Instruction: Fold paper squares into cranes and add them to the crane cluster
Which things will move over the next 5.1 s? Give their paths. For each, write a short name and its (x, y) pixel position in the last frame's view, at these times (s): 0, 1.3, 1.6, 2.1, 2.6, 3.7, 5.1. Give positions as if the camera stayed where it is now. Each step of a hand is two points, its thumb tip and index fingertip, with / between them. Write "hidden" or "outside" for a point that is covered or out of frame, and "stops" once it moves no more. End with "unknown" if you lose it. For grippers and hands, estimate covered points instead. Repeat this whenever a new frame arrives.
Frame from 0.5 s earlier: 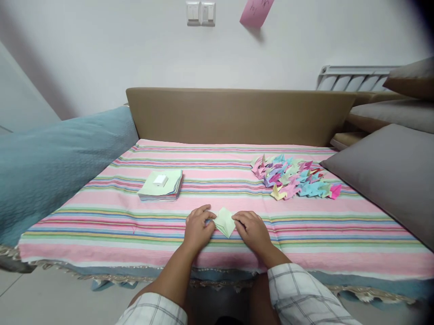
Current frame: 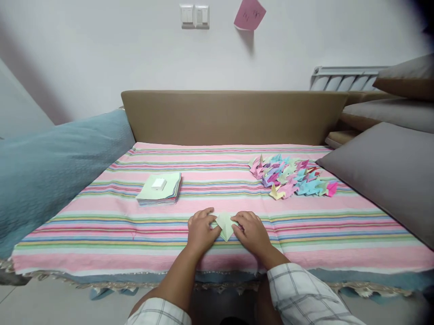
left hand: (219, 226)/(220, 223) (229, 227)/(226, 214) (230, 227)/(228, 218) (231, 227)/(232, 217) (234, 234)/(232, 221) (234, 233)/(230, 226) (229, 228)/(231, 222)
right hand: (234, 225)/(231, 220) (233, 227)/(232, 222) (236, 226)/(233, 223) (236, 225)/(233, 223) (237, 224)/(234, 223) (251, 221)/(244, 212) (242, 223)/(240, 216)

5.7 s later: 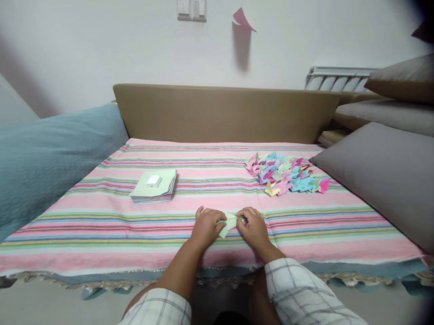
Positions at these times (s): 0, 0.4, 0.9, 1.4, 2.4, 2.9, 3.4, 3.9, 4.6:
left hand: (225, 224)/(227, 221) (224, 223)/(228, 218) (223, 221)/(231, 218) (223, 221)/(231, 217) (208, 222)/(213, 224) (211, 230)/(222, 221) (220, 244)/(231, 232) stops
right hand: (241, 219)/(237, 218) (243, 221)/(237, 221) (248, 220)/(242, 221) (239, 227)/(230, 223) (233, 228)/(229, 227) (234, 229)/(229, 227) (239, 223)/(235, 219) (241, 222)/(237, 213) (238, 225)/(231, 217)

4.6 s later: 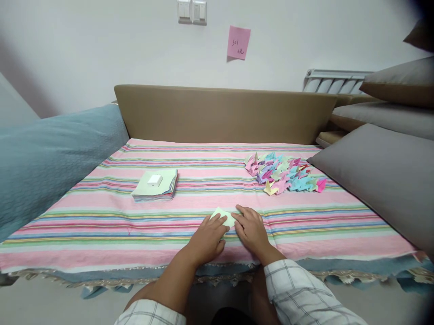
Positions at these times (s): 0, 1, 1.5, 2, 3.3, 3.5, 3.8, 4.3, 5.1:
left hand: (221, 242)/(231, 230) (221, 242)/(229, 229) (221, 243)/(229, 226) (211, 245)/(217, 225) (208, 224)/(210, 223) (205, 221)/(207, 214) (224, 231)/(231, 224) (231, 239)/(229, 228) (230, 235)/(226, 229)
right hand: (238, 222)/(231, 215) (243, 223)/(243, 210) (231, 233)/(225, 217) (231, 233)/(225, 219) unknown

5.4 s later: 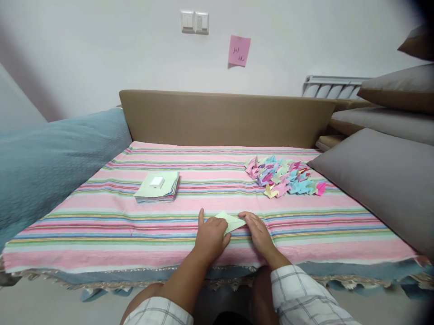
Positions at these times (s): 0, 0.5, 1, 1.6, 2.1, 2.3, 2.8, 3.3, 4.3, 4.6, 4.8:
light green folded origami paper: (229, 221) (224, 215) (227, 227) (228, 230) (221, 221) (220, 221) (222, 221) (223, 222) (216, 222) stops
left hand: (228, 233)/(227, 230) (220, 218)/(219, 224) (222, 222)/(215, 226) (229, 227)/(226, 220) (215, 219)/(212, 201) (213, 219)/(216, 206) (217, 224)/(223, 217) (217, 224)/(223, 217) (196, 219)/(205, 219) (203, 220)/(211, 220) (212, 221)/(215, 219)
right hand: (247, 217)/(239, 218) (241, 221)/(238, 213) (235, 220)/(234, 211) (232, 220)/(232, 207) (231, 218)/(232, 213) (230, 220)/(228, 215) (230, 221)/(224, 216) (234, 230)/(229, 221) (228, 224)/(225, 223) stops

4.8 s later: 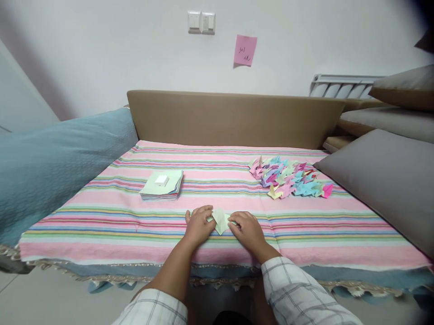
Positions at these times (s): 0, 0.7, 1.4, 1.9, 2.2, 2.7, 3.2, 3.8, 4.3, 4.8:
light green folded origami paper: (220, 221) (221, 219) (226, 219) (224, 218) (225, 218) (227, 217) (225, 217) (229, 218) stops
left hand: (215, 220)/(218, 217) (222, 222)/(222, 214) (222, 220)/(224, 204) (226, 242)/(224, 226) (226, 236)/(225, 228) (228, 237)/(227, 224) (229, 235)/(228, 227) (229, 226)/(226, 219) stops
right hand: (230, 223)/(228, 221) (229, 224)/(226, 218) (230, 224)/(229, 220) (230, 224)/(228, 220) (230, 224)/(229, 221) (231, 224)/(229, 220) (233, 219)/(231, 222) (242, 217)/(238, 205) (238, 215)/(238, 208) (237, 216)/(235, 211)

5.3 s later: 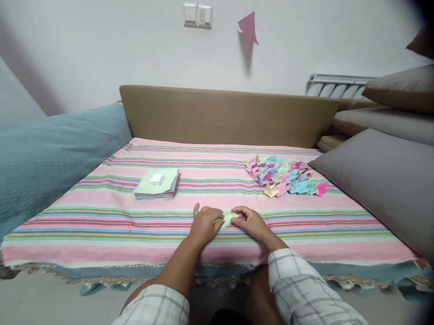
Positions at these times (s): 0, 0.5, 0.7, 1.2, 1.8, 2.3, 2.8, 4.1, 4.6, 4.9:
light green folded origami paper: (228, 218) (226, 220) (227, 220) (227, 220) (221, 219) (218, 220) (216, 221) (215, 220) (223, 221) (227, 219)
left hand: (223, 221)/(225, 220) (222, 222)/(224, 220) (222, 222)/(223, 221) (222, 223)/(223, 222) (221, 221)/(221, 220) (210, 223)/(212, 221) (208, 221)/(206, 222) (198, 221)/(205, 220) (220, 240)/(227, 219) (224, 250)/(227, 221)
right hand: (232, 218)/(232, 211) (233, 218)/(231, 216) (236, 217)/(232, 215) (240, 221)/(233, 220) (231, 229)/(222, 222) (229, 230)/(222, 224) (228, 230)/(222, 224) (229, 230)/(222, 225) (231, 229)/(223, 222) (243, 212)/(238, 213)

